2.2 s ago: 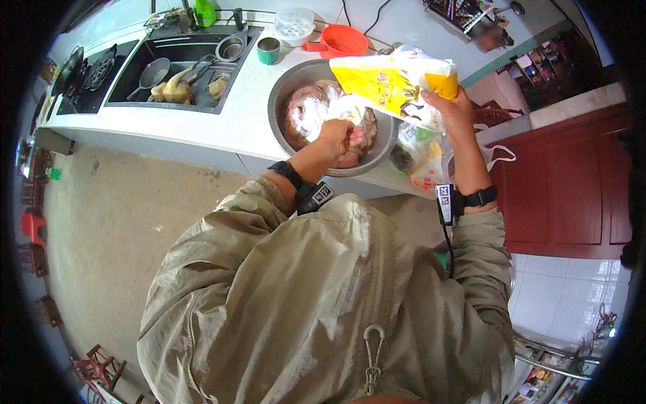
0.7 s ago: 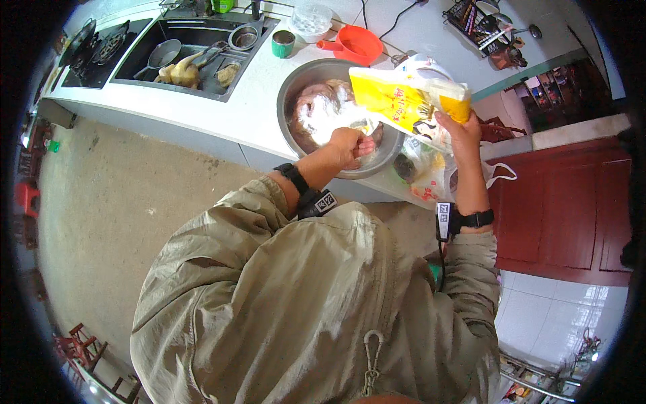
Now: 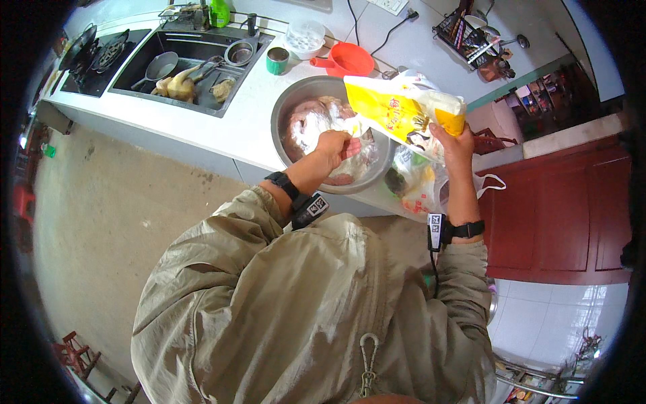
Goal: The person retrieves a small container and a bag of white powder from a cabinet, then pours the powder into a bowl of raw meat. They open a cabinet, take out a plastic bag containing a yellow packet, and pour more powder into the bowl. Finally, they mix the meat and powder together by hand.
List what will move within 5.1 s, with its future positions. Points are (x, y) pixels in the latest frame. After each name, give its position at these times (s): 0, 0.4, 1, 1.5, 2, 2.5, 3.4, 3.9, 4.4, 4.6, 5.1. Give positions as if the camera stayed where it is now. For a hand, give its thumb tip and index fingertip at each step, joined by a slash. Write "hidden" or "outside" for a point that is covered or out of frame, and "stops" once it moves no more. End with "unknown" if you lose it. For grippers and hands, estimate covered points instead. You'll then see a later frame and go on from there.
yellow and white flour packet: (406, 114) (403, 110) (403, 112) (408, 133) (402, 129) (420, 108) (411, 91) (485, 114) (561, 211) (542, 195) (488, 163)
translucent plastic shopping bag with red print: (432, 188) (432, 188) (432, 188) (432, 188) (432, 188) (432, 188) (432, 188) (432, 188) (432, 188) (450, 188) (452, 183)
left hand: (349, 135)/(353, 135) (343, 131)/(347, 131) (340, 135)/(341, 133) (335, 108)/(334, 107) (352, 69)/(353, 63) (398, 33)/(400, 30) (401, 8)/(404, 6) (484, 4)/outside (489, 148)/(478, 125) (457, 165)/(453, 147) (458, 133)/(461, 129)
right hand: (432, 124)/(443, 112) (427, 122)/(438, 112) (430, 126)/(440, 113) (428, 156)/(437, 146) (403, 166)/(408, 156) (386, 155)/(381, 149) (379, 100)/(397, 86) (446, 104)/(442, 92) (553, 203)/(554, 197) (533, 188)/(534, 184) (478, 160)/(476, 162)

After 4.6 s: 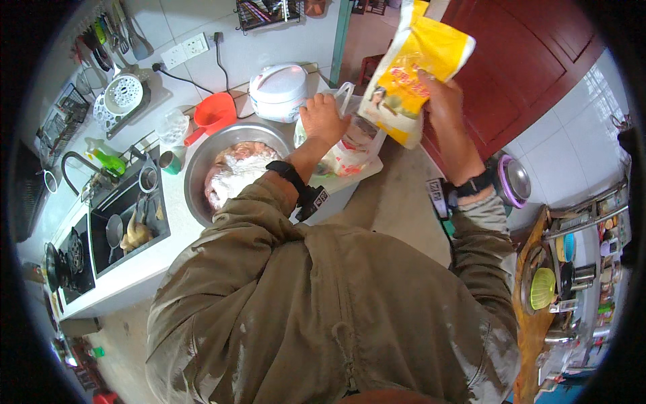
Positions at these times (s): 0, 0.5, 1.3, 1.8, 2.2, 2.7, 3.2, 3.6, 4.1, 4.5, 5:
yellow and white flour packet: (414, 79) (362, 92) (337, 129) (352, 127) (352, 127) hidden hidden hidden hidden hidden hidden
translucent plastic shopping bag with red print: (351, 141) (343, 141) (355, 122) (353, 130) (353, 129) (354, 131) (353, 135) (353, 133) (355, 133) (350, 137) (338, 143)
left hand: (345, 115)/(329, 105) (316, 95)/(318, 88) (316, 94)/(324, 87) (332, 101)/(327, 84) (358, 113)/(349, 79) (356, 102)/(350, 105) (345, 94)/(343, 104) (343, 117)/(349, 105) (339, 108)/(337, 102) (333, 136)/(326, 138) (333, 164)/(330, 165)
right hand: (419, 72)/(420, 66) (364, 91)/(367, 92) (336, 145)/(329, 130) (365, 115)/(364, 97) (376, 96)/(374, 94) (360, 93)/(345, 81) (356, 100)/(357, 98) (350, 99)/(342, 94) (343, 106)/(335, 107) (345, 101)/(346, 103) (339, 113)/(338, 112)

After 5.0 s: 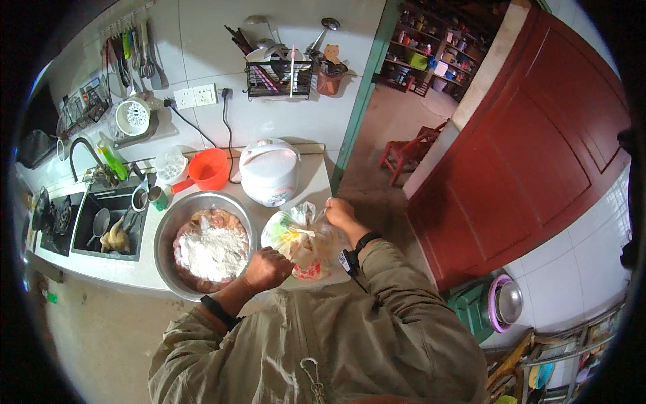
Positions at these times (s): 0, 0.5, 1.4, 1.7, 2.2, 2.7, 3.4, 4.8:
translucent plastic shopping bag with red print: (308, 245) (313, 248) (317, 256) (319, 254) (320, 249) (322, 247) (308, 252) hidden
left hand: (289, 269)/(285, 269) (311, 224)/(311, 217) (322, 228)/(320, 224) (322, 227)/(326, 221) (324, 221)/(324, 210) (319, 228)/(320, 219) (270, 252)/(268, 244) unknown
right hand: (326, 209)/(326, 207) (329, 211)/(329, 206) (339, 237)/(336, 235) (331, 223)/(328, 219) (328, 213)/(326, 215) (323, 214)/(321, 211) (316, 233)/(315, 218) unknown

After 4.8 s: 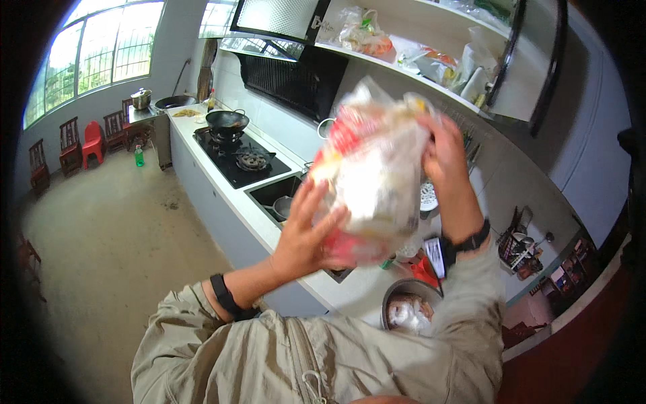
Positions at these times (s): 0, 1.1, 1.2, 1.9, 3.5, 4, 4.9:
translucent plastic shopping bag with red print: (369, 174) (390, 43) (392, 44) (397, 47) hidden hidden hidden
left hand: (351, 263)/(349, 209) (377, 52)/(372, 31) (380, 54)/(374, 34) (239, 53)/(233, 45) (353, 118)/(364, 107) (364, 295)/(363, 282) (379, 327)/(378, 333)
right hand: (421, 116)/(423, 115) (391, 0)/(393, 1) (388, 2)/(391, 1) (534, 223)/(553, 221) (416, 142)/(417, 128) (401, 347)/(414, 331) (406, 328)/(407, 323)

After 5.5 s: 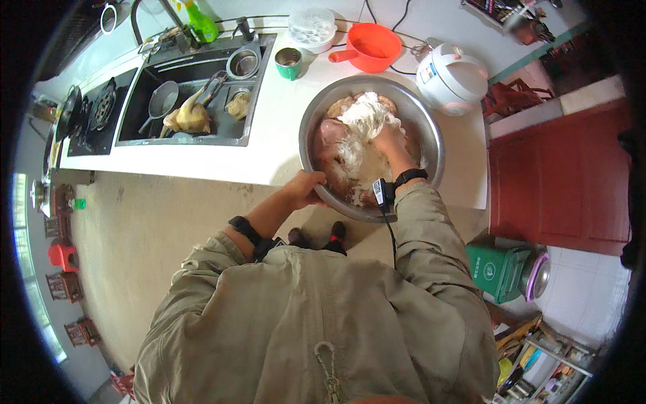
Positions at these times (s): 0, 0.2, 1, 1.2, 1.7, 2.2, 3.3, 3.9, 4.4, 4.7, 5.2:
pile of raw meat: (363, 146) (352, 146) (348, 141) (350, 138) (349, 144) (348, 139) (347, 140) (349, 144) (344, 145) (350, 147) (348, 141)
left hand: (324, 180)/(328, 180) (312, 172)/(314, 174) (336, 167)/(341, 122) (335, 146)/(337, 119) (330, 170)/(339, 145) (331, 156)/(337, 137) (328, 145)/(323, 128) (330, 145)/(325, 121) (326, 137)/(323, 129) (333, 165)/(332, 149) (341, 166)/(331, 140)
right hand: (369, 132)/(380, 122) (356, 118)/(363, 110) (351, 146)/(353, 133) (353, 131)/(356, 126) (378, 167)/(372, 153) (363, 152)/(361, 145) (354, 154)/(350, 145) (377, 142)/(367, 129) (340, 121)/(342, 112) (379, 161)/(374, 151) (369, 150)/(369, 147)

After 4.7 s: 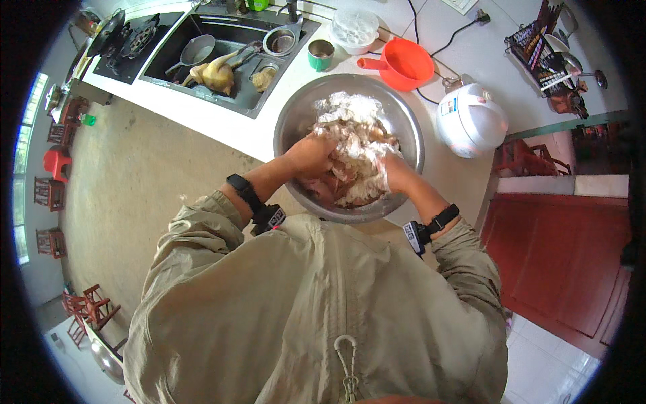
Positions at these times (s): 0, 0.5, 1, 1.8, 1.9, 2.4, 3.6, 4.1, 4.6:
left hand: (328, 163)/(332, 148) (336, 166)/(335, 139) (331, 149)/(323, 142) (342, 134)/(347, 118) (337, 146)/(347, 124) (338, 177)/(357, 145) (321, 114)/(321, 119) (337, 155)/(337, 136) (326, 140)/(324, 132)
right hand: (373, 174)/(372, 163) (369, 160)/(370, 158) (355, 143)/(353, 132) (353, 131)/(356, 126) (362, 149)/(363, 140) (364, 177)/(364, 176) (339, 117)/(341, 116) (373, 164)/(371, 159) (347, 140)/(348, 131)

